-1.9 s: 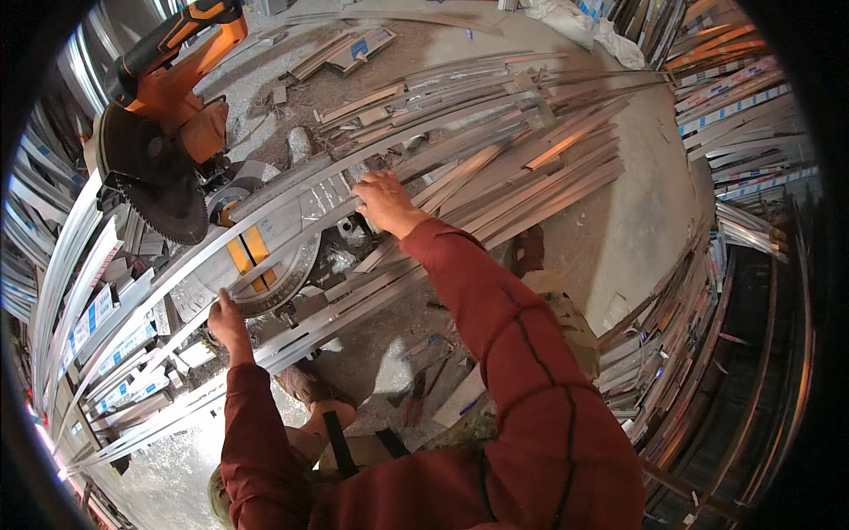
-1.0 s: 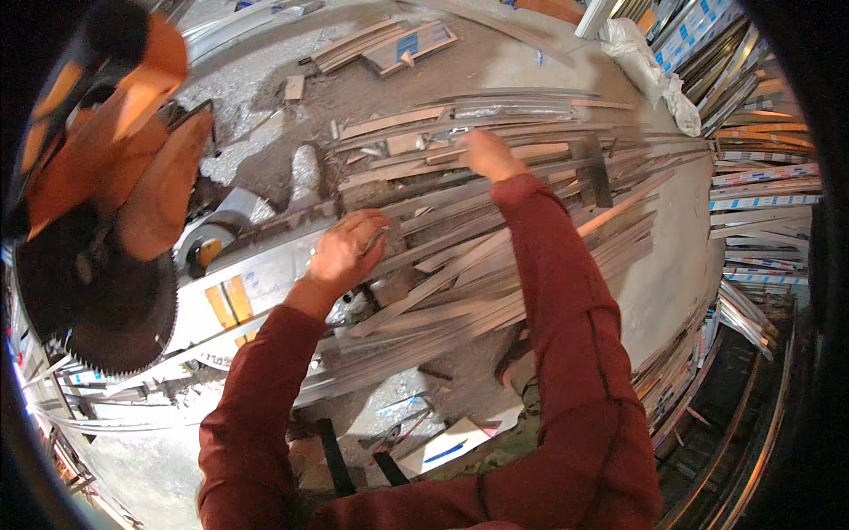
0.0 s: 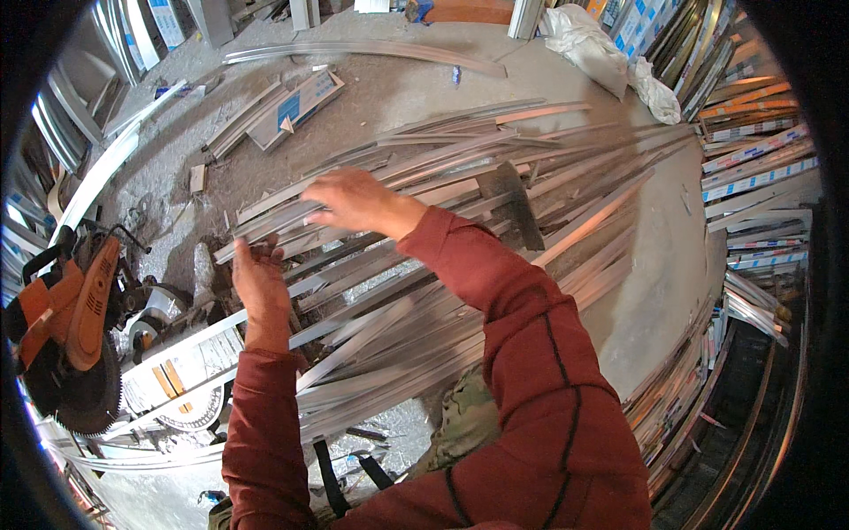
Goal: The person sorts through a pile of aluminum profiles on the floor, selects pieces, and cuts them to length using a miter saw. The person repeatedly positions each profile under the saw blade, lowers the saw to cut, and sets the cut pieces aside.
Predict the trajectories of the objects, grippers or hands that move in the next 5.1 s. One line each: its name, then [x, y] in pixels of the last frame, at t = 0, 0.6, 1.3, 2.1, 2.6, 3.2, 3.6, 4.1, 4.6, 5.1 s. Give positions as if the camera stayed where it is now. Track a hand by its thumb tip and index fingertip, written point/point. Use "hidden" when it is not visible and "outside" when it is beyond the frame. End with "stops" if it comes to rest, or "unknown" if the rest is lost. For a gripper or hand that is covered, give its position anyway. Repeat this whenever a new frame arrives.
grooved aluminum profile: [365, 185] [332, 143] [332, 143] [332, 143] [332, 143] [332, 143] [332, 143] [332, 143] [332, 143] hidden
thin aluminum strip: hidden [436, 143] [455, 83] [455, 83] [455, 83] [455, 83] [455, 83] [455, 83] [455, 83] hidden
slim aluminum profile: hidden hidden [420, 174] [444, 162] [385, 189] [394, 198] [362, 152] [356, 147] [356, 147] hidden
flat aluminum strip: hidden hidden hidden hidden hidden hidden hidden [388, 147] [376, 151] [366, 146]
left hand: [236, 241]/[251, 236] [304, 261]/[296, 265] [301, 265]/[297, 269] [300, 265]/[294, 267] [252, 246]/[265, 237] [285, 265]/[279, 265] [289, 272]/[280, 277] [285, 275]/[277, 278] [287, 276]/[279, 279] [294, 270]/[285, 278]
right hand: [310, 221]/[309, 200] [396, 152]/[396, 152] [395, 179]/[394, 175] [427, 154]/[426, 152] [339, 213]/[326, 207] [413, 198]/[409, 186] [399, 161]/[399, 155] [381, 157]/[379, 146] [391, 152]/[391, 136] [384, 151]/[385, 143]

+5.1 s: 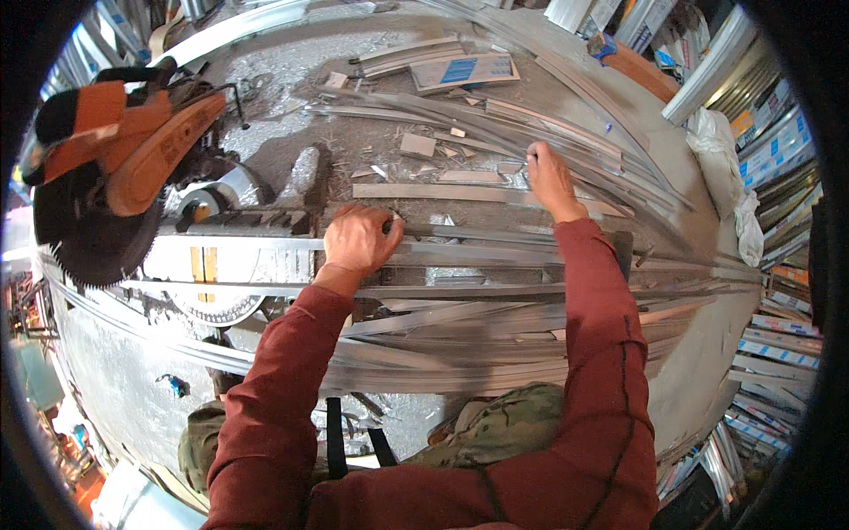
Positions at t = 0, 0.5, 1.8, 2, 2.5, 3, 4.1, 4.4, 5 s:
thin dark aluminum strip: hidden [473, 153] [517, 175] [497, 187] [497, 187] [497, 187] [502, 184] [500, 189] [494, 195]
left hand: [401, 222]/[385, 224] [406, 198]/[394, 187] [389, 225]/[385, 225] [388, 225]/[385, 223] [392, 225]/[390, 225] stops
right hand: [528, 159]/[532, 153] [513, 168]/[521, 157] [531, 177]/[531, 174] [503, 171]/[507, 168] [529, 166]/[534, 157] [504, 161]/[507, 132] [543, 209]/[540, 193] [540, 214]/[539, 199] [531, 218]/[534, 203]

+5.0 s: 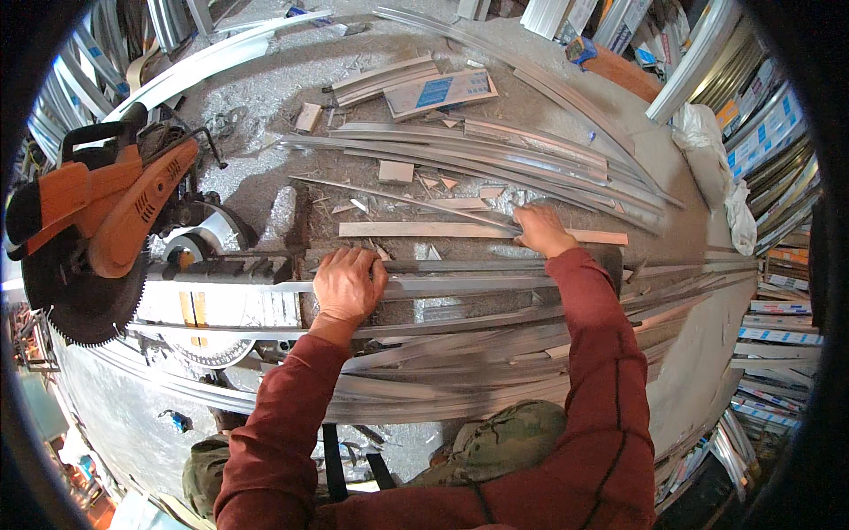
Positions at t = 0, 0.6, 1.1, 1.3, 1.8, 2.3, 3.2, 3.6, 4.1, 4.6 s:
thin dark aluminum strip: [478, 219] [543, 72] [525, 74] stops
flat pale aluminum strip: [478, 231] [572, 98] hidden hidden hidden hidden hidden hidden hidden hidden
short wide aluminum profile: [537, 142] [537, 142] [537, 142] [537, 142] [532, 159] [549, 169] [527, 169] [522, 171] [524, 173] [592, 96]
bundle of aluminum profiles: hidden hidden [465, 172] [462, 184] [467, 201] stops
right hand: [517, 237]/[520, 221] [565, 102]/[573, 85] [478, 185]/[483, 165] [471, 198]/[477, 181] [467, 168]/[472, 152] [454, 169]/[466, 167] [526, 166]/[520, 157] [535, 172]/[527, 158] [533, 174]/[531, 173] [580, 132]/[588, 128]

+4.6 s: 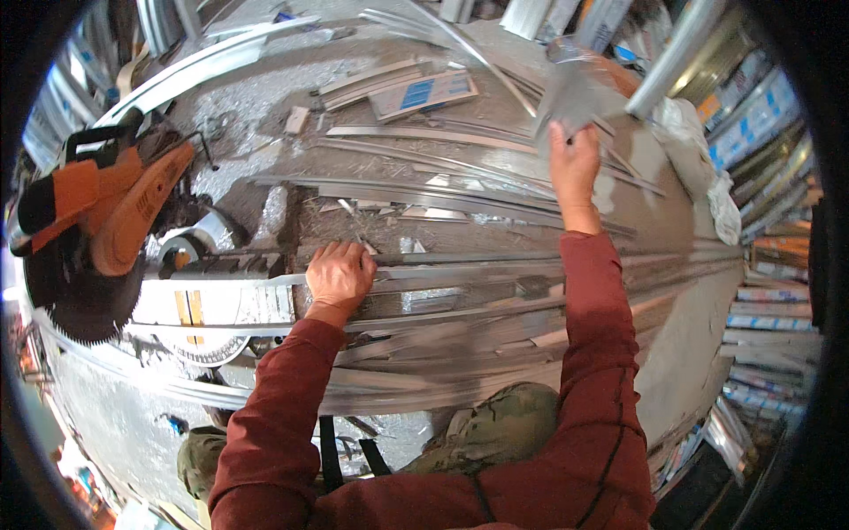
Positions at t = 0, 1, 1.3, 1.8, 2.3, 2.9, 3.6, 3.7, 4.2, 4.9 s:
short wide aluminum profile: [565, 93] [487, 466] outside outside outside hidden hidden hidden hidden hidden
flat mitered aluminum strip: hidden hidden hidden hidden hidden [451, 392] [457, 370] [465, 374] [532, 212] [553, 159]
left hand: [363, 254]/[358, 256] [362, 470]/[384, 449] [298, 451]/[313, 426] [289, 386]/[290, 372] [287, 399]/[288, 381] [306, 366]/[302, 348] [311, 369]/[302, 351] [318, 371]/[309, 355] [374, 252]/[359, 244] [366, 244]/[356, 254]
right hand: [554, 127]/[561, 123] [433, 479]/[441, 458] outside [346, 528]/[345, 529] [375, 525]/[379, 529] [463, 406]/[472, 393] [431, 371]/[435, 361] [438, 375]/[442, 366] [525, 220]/[530, 214] [547, 159]/[546, 154]

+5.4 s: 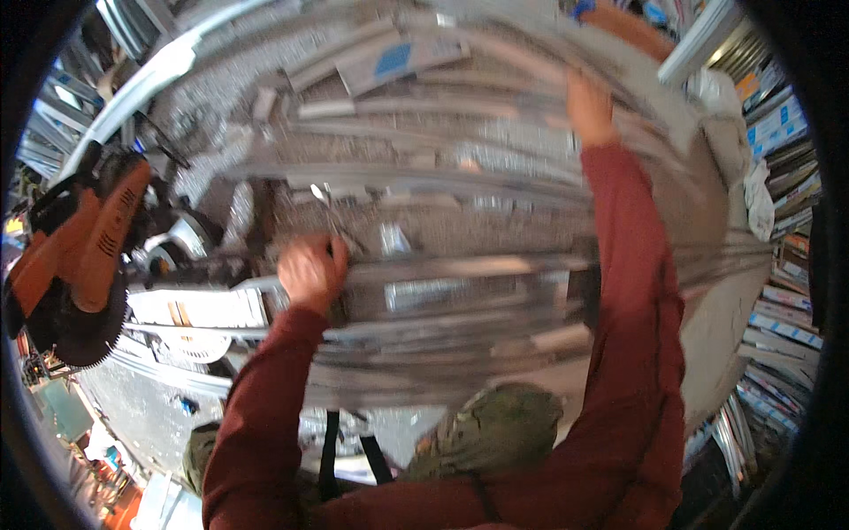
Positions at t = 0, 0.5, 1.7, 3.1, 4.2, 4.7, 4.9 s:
miter-cut aluminum profile: [431, 270] [412, 269] [469, 191] hidden hidden hidden hidden
bundle of aluminum profiles: [438, 182] [438, 182] [438, 182] [466, 134] [440, 137] [449, 96] [448, 96]
left hand: [335, 239]/[328, 250] [339, 233]/[331, 238] [377, 201]/[368, 179] [353, 281]/[331, 244] [351, 148]/[341, 143] [385, 149]/[383, 108] [398, 150]/[402, 116]
right hand: [576, 81]/[578, 71] [468, 297]/[461, 276] [449, 280]/[454, 256] [518, 156]/[514, 139] [508, 170]/[523, 151] [518, 146]/[537, 127] [519, 144]/[538, 126]

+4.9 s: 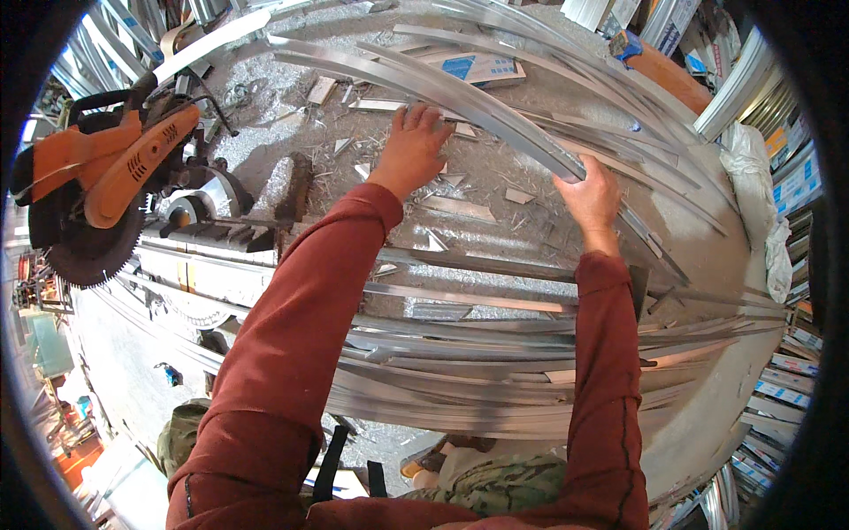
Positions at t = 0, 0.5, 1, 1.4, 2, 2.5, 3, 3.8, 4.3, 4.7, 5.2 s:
long narrow aluminum profile: [398, 326] [398, 326] [398, 326] [398, 326] [398, 326] [398, 326] [398, 326] [377, 278] [344, 301] [367, 304] [396, 324]
bundle of aluminum profiles: [497, 117] [506, 115] [514, 114] [521, 115] [508, 120] [481, 151] [495, 151] stops
gray aluminum strip: hidden hidden hidden hidden hidden hidden hidden [522, 335] [494, 350] [499, 360] [486, 376]
left hand: [442, 161]/[451, 128] [342, 136]/[335, 110] [374, 156]/[390, 122] [553, 255]/[570, 209] [337, 145]/[344, 117] [332, 170]/[326, 159] [400, 355]/[414, 336] [427, 308]/[430, 293] [416, 323]/[414, 314] [425, 341]/[420, 316] [329, 244]/[339, 212]
right hand: [559, 172]/[578, 156] [560, 170]/[578, 151] [566, 162]/[585, 150] [564, 159]/[585, 148] [555, 168]/[574, 152] [543, 189]/[555, 169] [561, 290]/[562, 276] [500, 330]/[512, 319] [505, 355]/[515, 341] [507, 368]/[511, 360] [494, 387]/[510, 369]

